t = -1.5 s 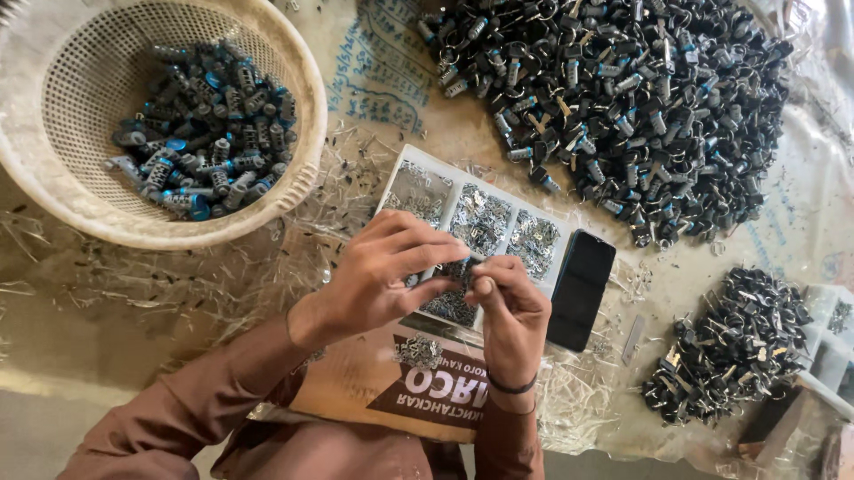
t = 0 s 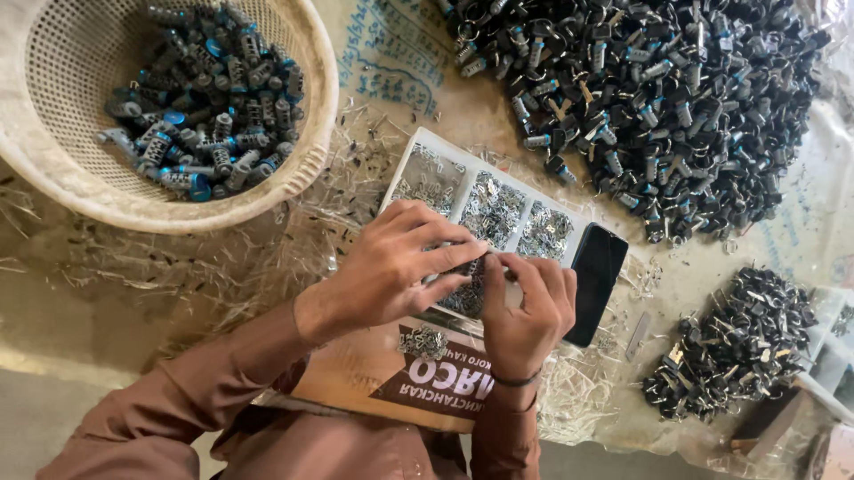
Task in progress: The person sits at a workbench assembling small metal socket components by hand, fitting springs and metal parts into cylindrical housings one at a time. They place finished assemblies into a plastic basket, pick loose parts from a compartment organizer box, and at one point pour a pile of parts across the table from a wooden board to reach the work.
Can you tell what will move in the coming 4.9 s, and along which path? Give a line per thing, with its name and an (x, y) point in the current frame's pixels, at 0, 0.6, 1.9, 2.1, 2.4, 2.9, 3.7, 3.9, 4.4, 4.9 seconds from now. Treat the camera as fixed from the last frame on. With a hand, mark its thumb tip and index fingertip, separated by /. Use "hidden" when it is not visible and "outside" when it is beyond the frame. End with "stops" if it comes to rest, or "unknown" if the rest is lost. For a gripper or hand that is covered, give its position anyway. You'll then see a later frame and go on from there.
right hand: (485, 257)/(491, 253) (478, 275)/(482, 266) (479, 276)/(489, 267) (485, 275)/(501, 265) (478, 264)/(491, 251) (483, 261)/(491, 254) (473, 277)/(481, 267) (470, 275)/(480, 267) (485, 265)/(492, 259) (485, 272)/(486, 268)

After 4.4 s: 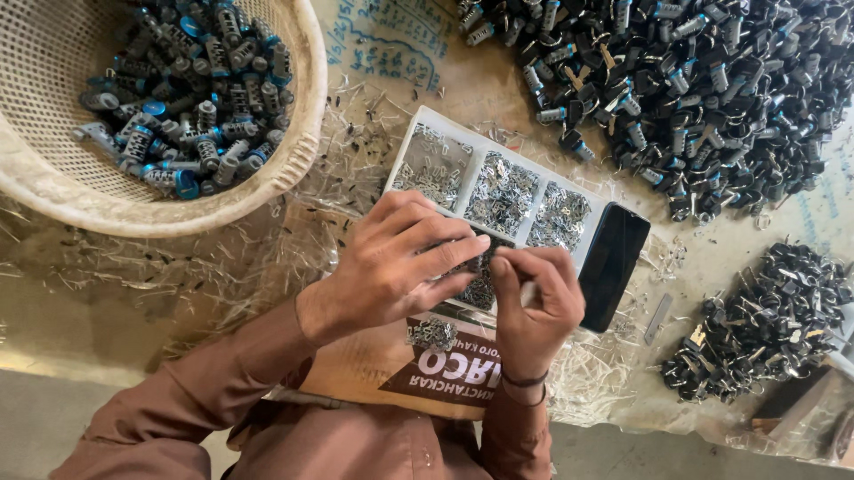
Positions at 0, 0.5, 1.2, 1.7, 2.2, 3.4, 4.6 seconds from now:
grey lock cylinder with blue cap: (476, 263) (478, 261) (476, 263) (475, 291) (454, 261) (451, 471) (401, 432)
left hand: (470, 276)/(483, 240) (472, 278)/(482, 240) (467, 273)/(484, 243) (471, 303)/(482, 264) (449, 277)/(453, 237) (446, 479)/(454, 446) (399, 444)/(400, 413)
right hand: (495, 257)/(503, 251) (496, 265)/(497, 261) (482, 268)/(492, 258) (490, 288)/(501, 265) (731, 335)/(755, 341) (619, 413)/(632, 412) (398, 429)/(443, 389)

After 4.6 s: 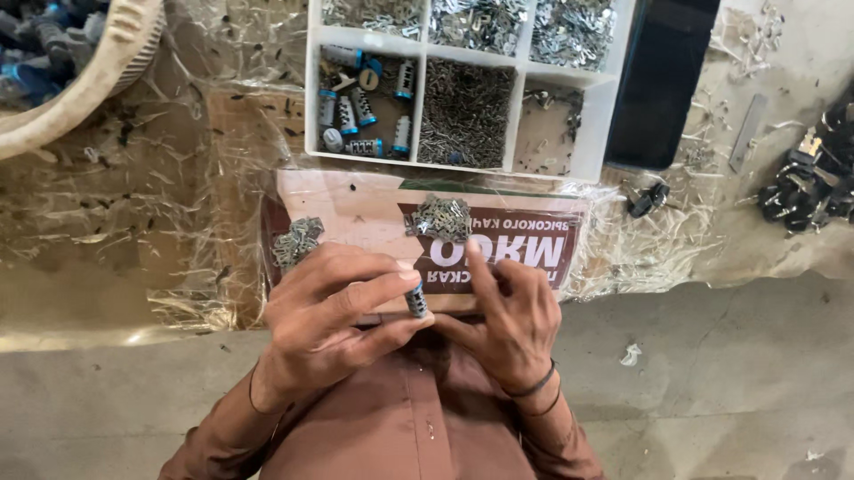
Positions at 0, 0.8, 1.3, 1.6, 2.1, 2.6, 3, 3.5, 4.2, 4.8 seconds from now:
grey lock cylinder with blue cap: (416, 299) (452, 301) (468, 304) (474, 306) (468, 293) (464, 271) (427, 262) (474, 309) (480, 301) (437, 316)
left hand: (421, 315)/(405, 275) (451, 317)/(449, 280) (462, 323)/(468, 283) (463, 329)/(471, 285) (455, 316)/(466, 280) (459, 294)/(457, 253) (428, 280)/(412, 240) (465, 328)/(469, 290) (471, 322)/(478, 284) (426, 335)/(417, 292)
right hand: (436, 313)/(474, 256) (445, 313)/(469, 264) (491, 336)/(499, 324) (492, 308)/(509, 307) (482, 302)/(491, 282) (503, 277)/(523, 268) (444, 321)/(452, 296) (506, 311)/(524, 310) (495, 303)/(500, 294) (453, 319)/(463, 297)

